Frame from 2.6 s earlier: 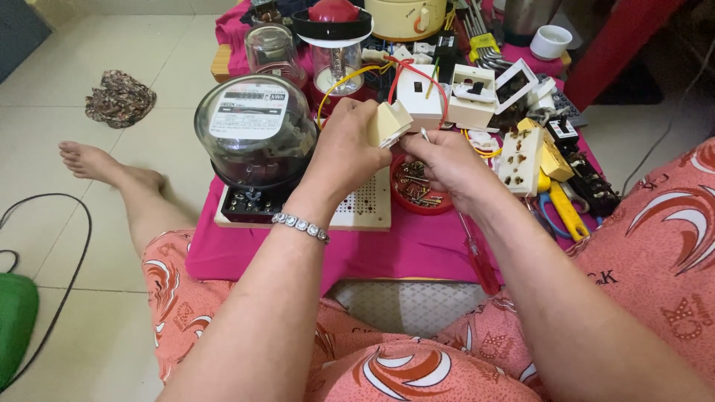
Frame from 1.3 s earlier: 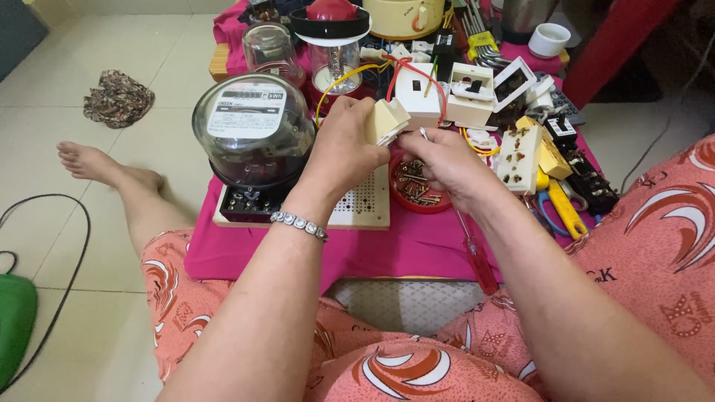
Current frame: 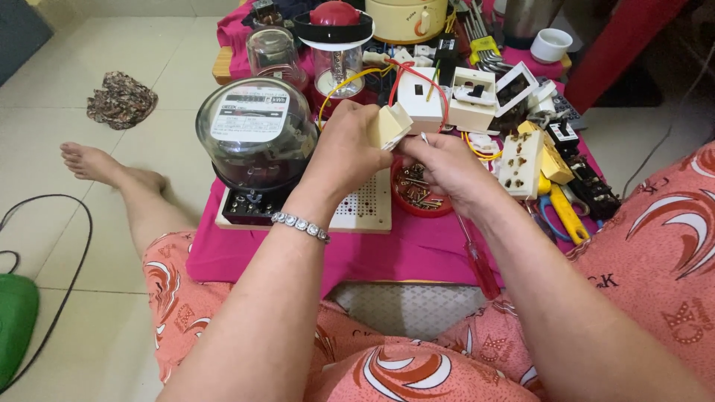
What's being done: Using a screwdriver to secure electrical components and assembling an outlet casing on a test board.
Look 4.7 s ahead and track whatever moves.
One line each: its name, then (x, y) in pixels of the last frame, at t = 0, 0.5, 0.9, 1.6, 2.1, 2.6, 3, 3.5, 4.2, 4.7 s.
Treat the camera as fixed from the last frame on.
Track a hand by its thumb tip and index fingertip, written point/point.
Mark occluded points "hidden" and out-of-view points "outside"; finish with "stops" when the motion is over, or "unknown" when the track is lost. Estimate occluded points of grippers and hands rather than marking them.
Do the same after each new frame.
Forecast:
cream plastic outlet box: (387, 125) (387, 126) (390, 127) (391, 128) (394, 132) (392, 130) (392, 128) (381, 122) (355, 122) (366, 137)
white outlet faceplate: (400, 130) (400, 131) (401, 132) (402, 133) (404, 136) (402, 135) (404, 133) (396, 126) (373, 115) (400, 113)
red-handled screwdriver: (463, 226) (462, 227) (461, 223) (462, 224) (464, 221) (462, 225) (464, 224) (473, 222) (478, 214) (470, 219)
left hand: (390, 160)/(383, 126) (388, 161)/(383, 125) (392, 161)/(384, 126) (392, 162)/(384, 126) (395, 166)/(388, 130) (395, 162)/(386, 128) (396, 162)/(386, 128) (387, 157)/(375, 125) (372, 107)/(361, 86) (361, 98)/(365, 101)
right hand: (402, 147)/(402, 156) (404, 154)/(403, 155) (401, 155)/(404, 152) (403, 158)/(405, 155) (402, 162)/(409, 158) (405, 159)/(408, 160) (403, 155)/(409, 155) (419, 165)/(422, 165) (437, 127)/(422, 137) (411, 148)/(422, 133)

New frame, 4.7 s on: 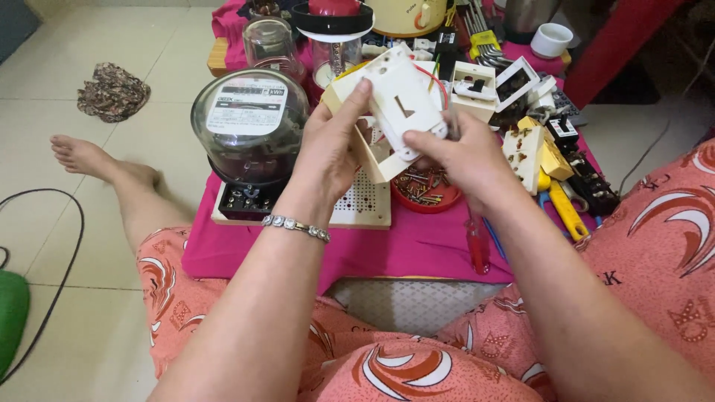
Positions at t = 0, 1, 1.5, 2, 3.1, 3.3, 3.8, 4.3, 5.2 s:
cream plastic outlet box: (366, 128) (428, 112) (426, 88) (463, 66) (463, 67) (479, 66) stops
white outlet faceplate: (402, 104) (521, 53) (507, 90) stops
red-handled screwdriver: (470, 212) (514, 137) (498, 156) (492, 141) (498, 139) (483, 156) (456, 148) (476, 151) (506, 143)
black circuit breaker with yellow wires: (446, 53) (446, 53) (446, 53) (446, 53) (446, 53) (446, 53) (446, 53) (427, 58) (381, 113)
left hand: (362, 88)/(366, 91) (401, 80)/(410, 90) (400, 49)/(408, 70) (416, 58)/(387, 58) (412, 83)/(407, 93) (418, 73)/(415, 87) (405, 88)/(399, 98) (388, 88)/(383, 90) (413, 135)/(391, 133)
right hand: (412, 140)/(424, 125) (544, 58)/(533, 63) (478, 62)/(454, 99) (490, 56)/(484, 78) (493, 71)/(489, 79) (466, 85)/(456, 99) (438, 85)/(433, 92) (454, 83)/(447, 84) (487, 81)/(473, 90)

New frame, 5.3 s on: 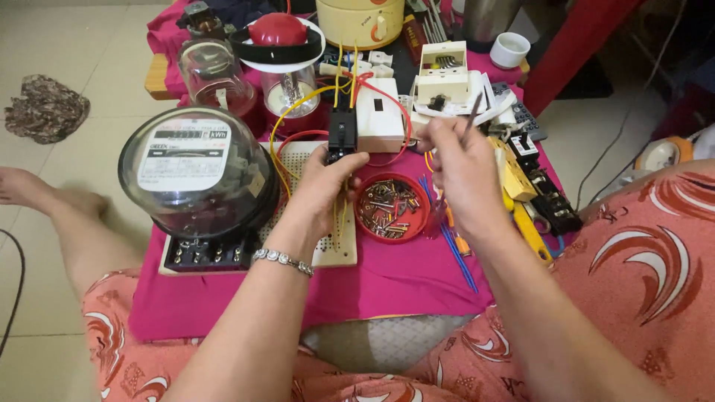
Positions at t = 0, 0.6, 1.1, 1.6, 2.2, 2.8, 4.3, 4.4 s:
red-handled screwdriver: (456, 168) (428, 181) (412, 219) (414, 229) (411, 235) (407, 237) (419, 225) (420, 223)
black circuit breaker with yellow wires: (343, 131) (348, 156) (350, 156) (352, 164) (351, 163) stops
left hand: (370, 156)/(349, 151) (352, 182)/(336, 160) (348, 187)/(337, 157) stops
right hand: (436, 125)/(423, 136) (431, 189)/(421, 179) (431, 239)/(417, 206) (432, 234)/(417, 214) (422, 245)/(409, 220) (408, 249)/(397, 218) (430, 248)/(420, 222) (429, 248)/(418, 219)

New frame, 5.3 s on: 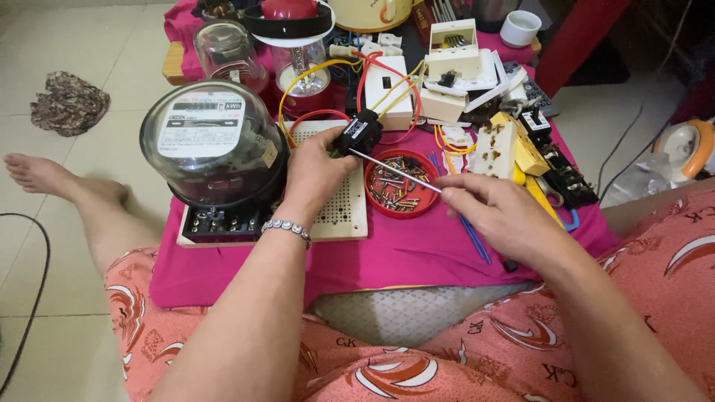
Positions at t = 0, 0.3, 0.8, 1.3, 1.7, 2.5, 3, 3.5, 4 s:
red-handled screwdriver: (431, 188) (432, 186) (436, 189) (434, 190) (443, 196) (460, 173) (492, 169) (446, 182) (433, 187)
short yellow wire: hidden hidden hidden hidden (330, 178) (423, 171) (460, 177) (446, 220) (446, 220)
left hand: (356, 165)/(347, 133) (356, 165)/(348, 134) (338, 161)/(343, 133) (316, 162)/(328, 146) (331, 141)/(338, 144) (396, 137)/(403, 136) (341, 147)/(343, 138) (353, 171)/(340, 149) (342, 157)/(337, 144)
right hand: (452, 200)/(440, 188) (446, 212)/(437, 182) (451, 206)/(440, 187) (449, 207)/(440, 189) (466, 195)/(459, 209) (443, 204)/(451, 191) (475, 206)/(495, 194) (446, 208)/(445, 196) (450, 201)/(445, 187)

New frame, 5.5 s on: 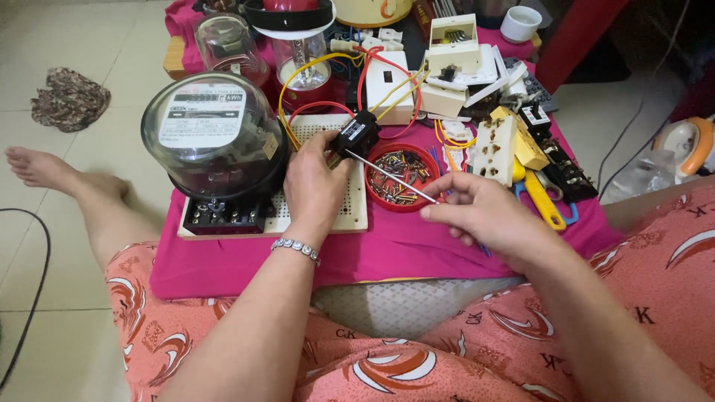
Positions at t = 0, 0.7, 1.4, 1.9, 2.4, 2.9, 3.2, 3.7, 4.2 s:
red-handled screwdriver: (425, 197) (425, 197) (420, 206) (421, 205) (422, 205) (421, 205) (424, 198) (419, 202) (420, 212)
right hand: (424, 215)/(426, 197) (434, 216)/(428, 200) (435, 199)/(424, 208) (438, 199)/(427, 208) (439, 197)/(426, 205) (435, 199)/(425, 205) (437, 216)/(428, 202) (433, 211)/(416, 196) (416, 222)/(415, 206)

